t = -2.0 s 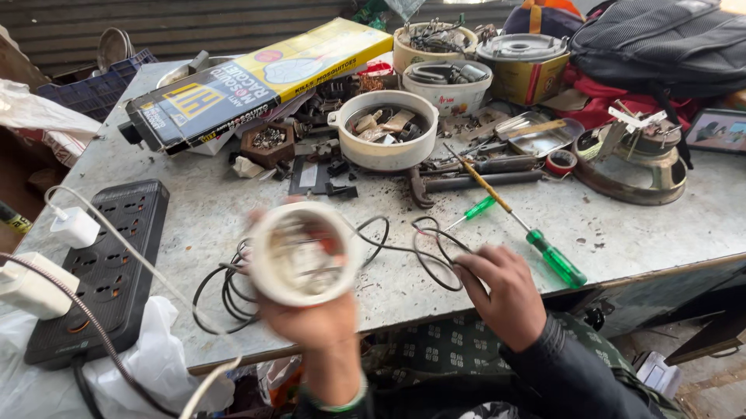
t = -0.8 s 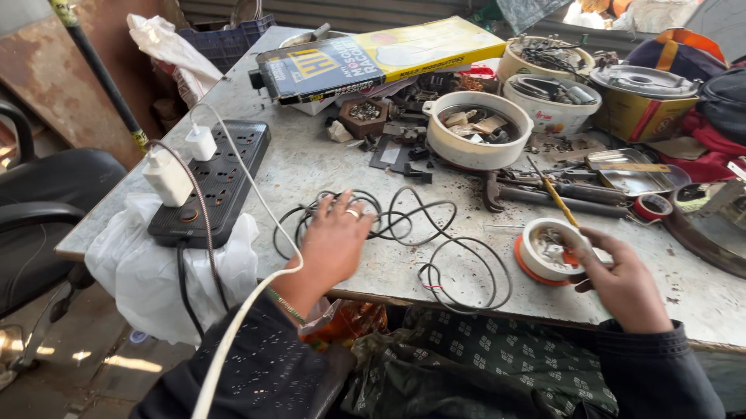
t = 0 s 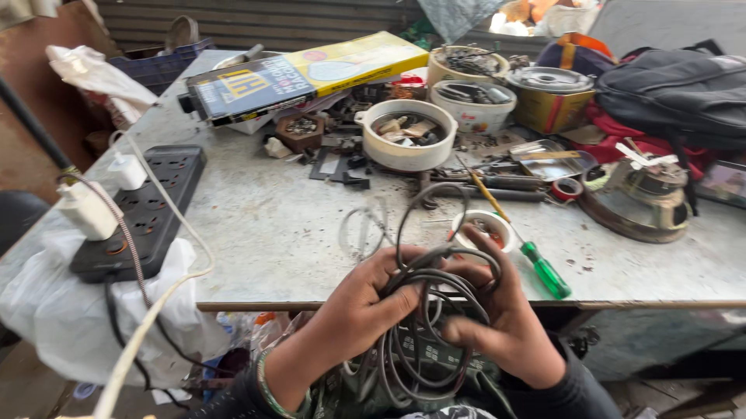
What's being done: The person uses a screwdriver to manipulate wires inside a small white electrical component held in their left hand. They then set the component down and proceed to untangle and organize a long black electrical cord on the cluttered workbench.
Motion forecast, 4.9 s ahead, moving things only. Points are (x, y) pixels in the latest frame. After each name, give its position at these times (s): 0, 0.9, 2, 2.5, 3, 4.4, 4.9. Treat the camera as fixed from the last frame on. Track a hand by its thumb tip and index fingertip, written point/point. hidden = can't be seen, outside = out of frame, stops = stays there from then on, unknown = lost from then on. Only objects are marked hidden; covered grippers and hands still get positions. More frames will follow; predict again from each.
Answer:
long black electrical cord: (429, 305) (456, 317) (503, 314) (486, 307) (470, 305) (470, 305) (475, 320)
left hand: (417, 292)/(428, 262) (462, 357)/(437, 288) (468, 375)/(461, 346) (450, 336)/(456, 334) (434, 354)/(452, 318) (443, 337)/(452, 326) (449, 330)/(457, 344)
right hand: (451, 330)/(471, 233) (473, 332)/(475, 299) (526, 321)/(534, 304) (506, 333)/(514, 315) (453, 366)/(442, 322) (463, 358)/(466, 334) (526, 313)/(509, 316)

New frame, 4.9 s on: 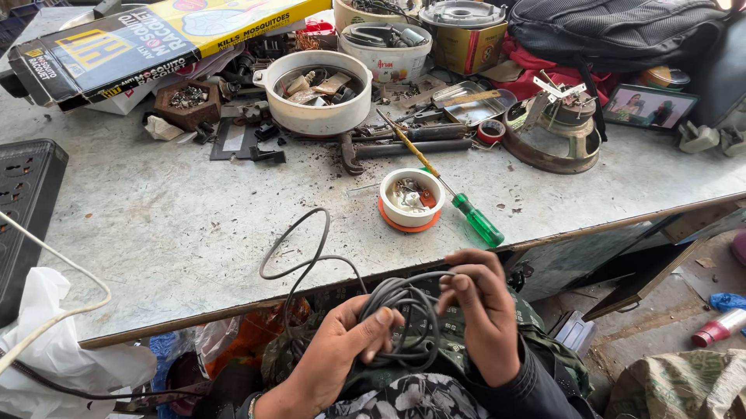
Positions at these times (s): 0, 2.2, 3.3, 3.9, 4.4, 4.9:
long black electrical cord: (399, 314) (414, 303) (406, 281) (445, 319) (332, 259) (456, 356)
left hand: (387, 311)/(398, 322) (406, 313)/(416, 322) (401, 267)/(415, 247) (429, 317)/(440, 328) (343, 250)/(352, 200) (460, 396)/(468, 351)

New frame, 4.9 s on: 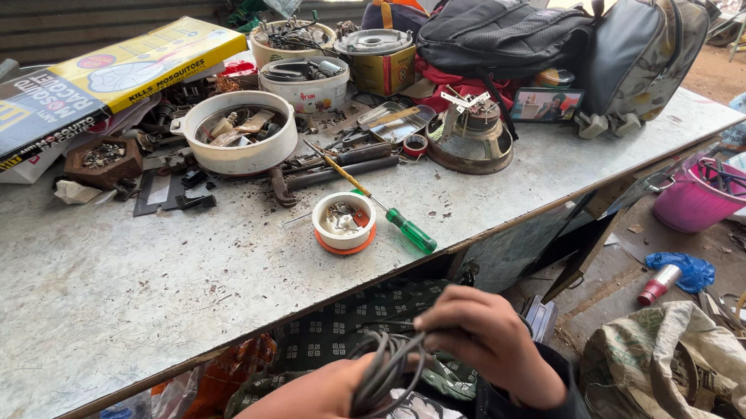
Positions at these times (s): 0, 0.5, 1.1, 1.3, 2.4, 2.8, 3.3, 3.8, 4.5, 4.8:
long black electrical cord: (387, 367) (265, 295) (356, 372) (365, 344) (312, 289) (307, 296) (370, 326) (334, 342) (194, 282) (351, 335)
left hand: (392, 406)/(404, 359) (355, 341)/(335, 287) (363, 412)/(390, 385) (357, 377)/(375, 379) (267, 274)/(290, 269) (336, 300)/(333, 284) (377, 328)/(386, 327) (283, 339)/(308, 329) (256, 275)/(252, 268) (377, 369)/(384, 343)
right hand: (423, 343)/(416, 321) (372, 397)/(351, 372) (421, 296)/(408, 283) (423, 320)/(392, 281) (359, 371)/(350, 340) (378, 373)/(362, 350) (406, 374)/(383, 351) (440, 293)/(429, 274) outside/(352, 405) (408, 358)/(400, 329)

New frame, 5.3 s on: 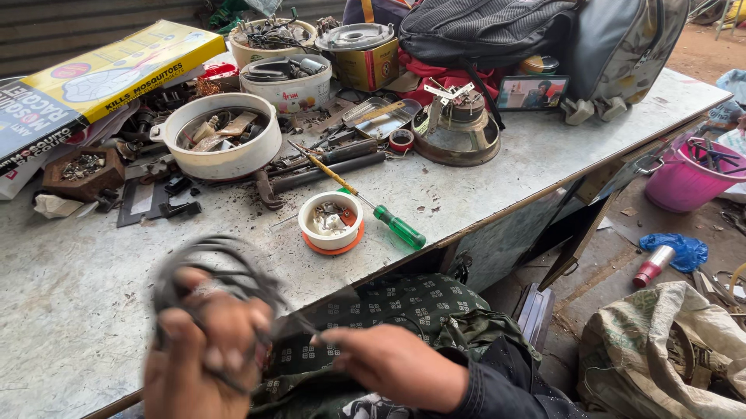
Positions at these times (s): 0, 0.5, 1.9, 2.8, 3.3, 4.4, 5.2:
long black electrical cord: (216, 297) (331, 336) (351, 354) (281, 302) (195, 269) (387, 353) (348, 337)
left hand: (191, 324)/(216, 290) (359, 394)/(353, 347) (354, 349)/(355, 336) (258, 289)/(267, 287) (141, 266)/(161, 257) (394, 400)/(375, 361) (332, 310)/(342, 309)
right hand: (342, 370)/(322, 343) (407, 340)/(397, 319) (364, 341)/(354, 343) (404, 302)/(393, 295) (404, 368)/(389, 340) (435, 280)/(436, 258) (382, 325)/(357, 330)

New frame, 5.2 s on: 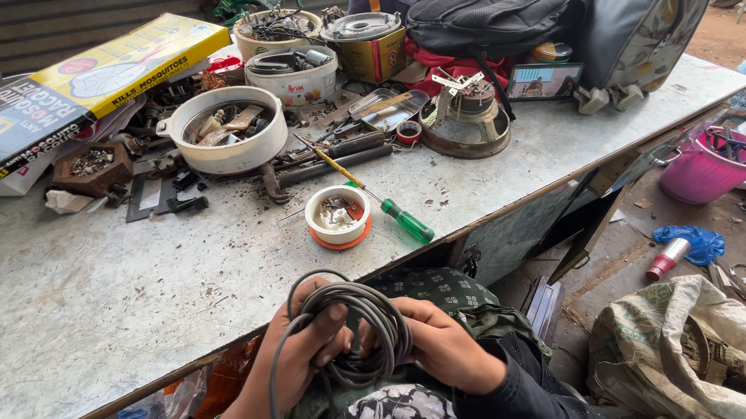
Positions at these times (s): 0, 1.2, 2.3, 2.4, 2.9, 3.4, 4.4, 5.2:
long black electrical cord: (356, 332) (339, 296) (313, 306) (318, 325) (338, 330) (345, 308) (347, 299) (321, 290)
left hand: (340, 304)/(349, 303) (343, 307)/(339, 302) (324, 321)/(324, 300) (325, 334)/(327, 306) (323, 331)/(324, 296) (342, 313)/(342, 279) (358, 317)/(353, 312) (326, 296)/(309, 279)
right hand: (390, 320)/(365, 324) (351, 361)/(355, 305) (482, 336)/(478, 325) (501, 310)/(491, 300) (375, 313)/(359, 314) (375, 331)/(363, 294) (360, 332)/(362, 317) (378, 326)/(358, 324)

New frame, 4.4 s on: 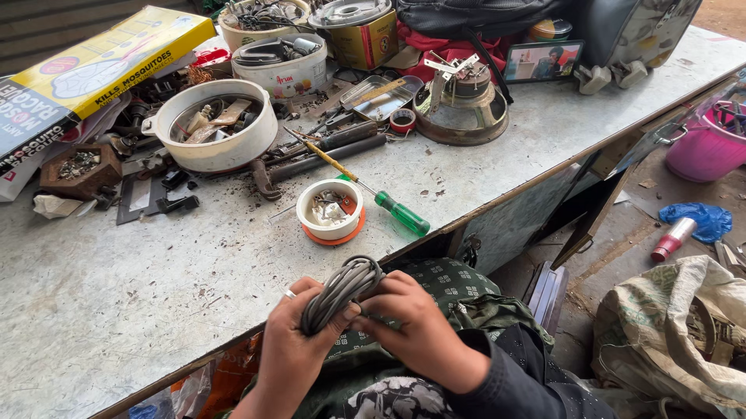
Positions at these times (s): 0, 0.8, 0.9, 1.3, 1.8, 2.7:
long black electrical cord: (343, 293) (316, 285) (307, 285) (350, 347) (374, 347) (348, 310)
left hand: (354, 311)/(350, 306) (321, 292)/(304, 274) (314, 291)/(301, 268) (348, 349)/(358, 311) (371, 346)/(368, 316) (340, 310)/(332, 283)
right hand: (357, 326)/(359, 311) (374, 321)/(354, 319) (391, 321)/(373, 308) (438, 294)/(431, 278) (375, 319)/(365, 299) (378, 322)/(374, 273)

